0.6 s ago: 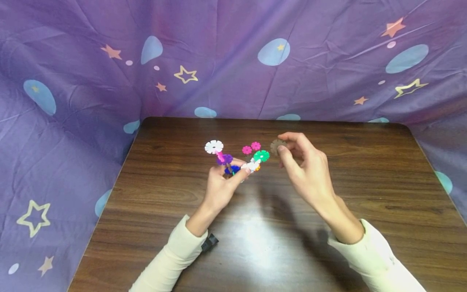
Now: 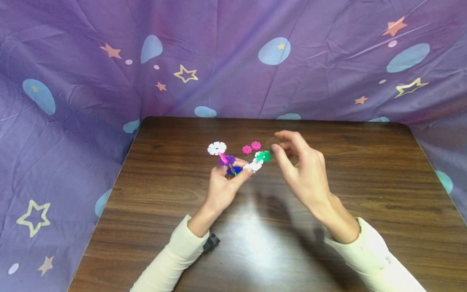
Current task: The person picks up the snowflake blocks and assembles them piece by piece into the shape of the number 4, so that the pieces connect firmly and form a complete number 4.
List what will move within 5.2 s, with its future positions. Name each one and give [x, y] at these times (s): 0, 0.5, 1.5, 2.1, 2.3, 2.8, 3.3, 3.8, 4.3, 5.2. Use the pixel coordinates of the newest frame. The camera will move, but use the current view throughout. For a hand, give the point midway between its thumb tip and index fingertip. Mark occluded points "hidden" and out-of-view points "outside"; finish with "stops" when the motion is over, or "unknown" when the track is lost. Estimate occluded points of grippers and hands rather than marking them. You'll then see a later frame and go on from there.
multicolored snowflake block assembly: [236, 168] [235, 169] [226, 165] [225, 166] [226, 166] [230, 169] [229, 168] [228, 169] [228, 171] [225, 171]
brown snowflake block: [274, 149] [269, 148] [256, 139] [252, 138] [253, 140] [257, 145] [254, 145] [254, 146] [252, 150] [251, 148]
white snowflake block: hidden hidden [261, 156] [261, 156] [261, 156] [261, 156] [261, 156] [263, 158] [273, 158] [282, 153]
left hand: [257, 168] [257, 167] [248, 162] [245, 163] [246, 162] [251, 166] [250, 162] stops
right hand: [281, 141] [276, 142] [288, 136] [291, 162] [286, 160] [272, 156] [267, 155] [272, 158] [279, 157] [287, 151]

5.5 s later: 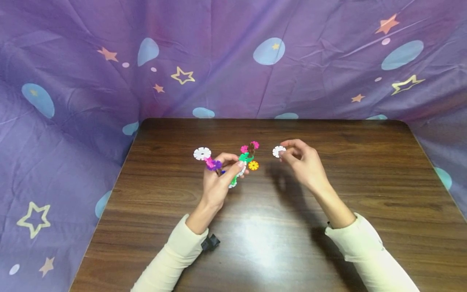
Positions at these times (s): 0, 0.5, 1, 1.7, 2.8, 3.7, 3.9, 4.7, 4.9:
brown snowflake block: [251, 149] [255, 152] [258, 154] [259, 155] [253, 155] [247, 152] stops
white snowflake block: [279, 152] [278, 150] [277, 148] [269, 148] [253, 148] [248, 143] stops
right hand: [285, 149] [285, 146] [284, 144] [279, 145] [267, 144] [277, 138] [282, 155] [270, 162] [267, 161]

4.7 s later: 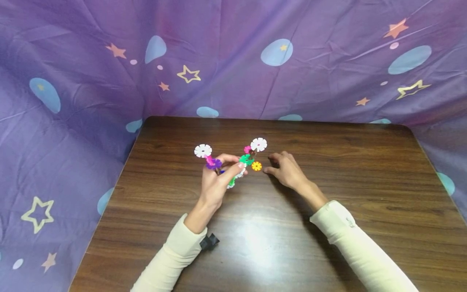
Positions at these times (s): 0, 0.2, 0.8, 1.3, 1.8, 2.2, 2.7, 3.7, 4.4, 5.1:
yellow snowflake block: [256, 166] [256, 166] [256, 165] [256, 167] [259, 169] [263, 165] [268, 163] [262, 166] stops
right hand: [273, 163] [270, 162] [263, 163] [261, 168] [264, 170] [267, 167] [271, 167] [271, 165] stops

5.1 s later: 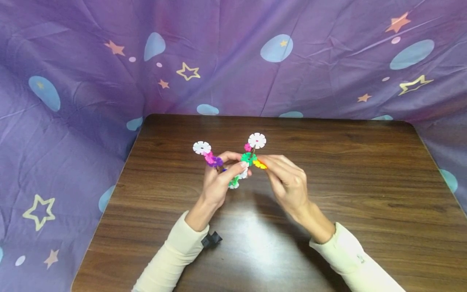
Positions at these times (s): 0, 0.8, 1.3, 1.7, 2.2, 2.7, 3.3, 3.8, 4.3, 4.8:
right hand: [269, 161] [273, 153] [287, 159] [286, 157] [279, 154] [267, 155] [269, 160] [263, 157] [268, 162] [271, 165]

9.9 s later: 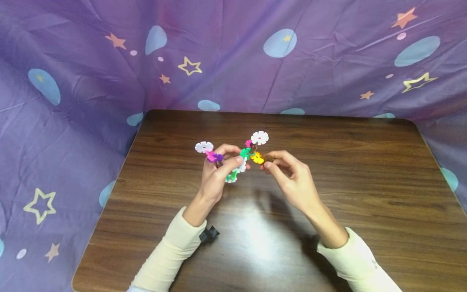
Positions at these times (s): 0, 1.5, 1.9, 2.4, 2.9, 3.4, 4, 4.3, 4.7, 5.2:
multicolored snowflake block assembly: [225, 164] [248, 147] [255, 143] [260, 137] [242, 141] [240, 145] [226, 144] [226, 145] [223, 146] [223, 146]
brown snowflake block: [253, 147] [271, 151] [279, 149] [293, 145] [274, 147] [272, 150] [258, 146] [259, 149] [255, 149] [255, 149]
white snowflake block: [260, 138] [282, 150] [289, 147] [304, 145] [286, 147] [284, 151] [269, 145] [270, 148] [266, 149] [265, 149]
yellow snowflake block: [257, 158] [261, 163] [265, 159] [277, 154] [260, 159] [259, 161] [246, 156] [245, 160] [242, 160] [241, 159]
brown snowflake block: [268, 160] [262, 171] [264, 167] [275, 163] [259, 167] [258, 169] [246, 162] [246, 165] [243, 165] [242, 165]
left hand: [249, 156] [264, 148] [273, 133] [236, 126] [265, 146] [262, 150] [246, 147] [247, 149] [243, 149] [243, 149]
right hand: [271, 162] [265, 172] [264, 168] [275, 165] [261, 167] [260, 168] [281, 168] [282, 156] [279, 146] [277, 143]

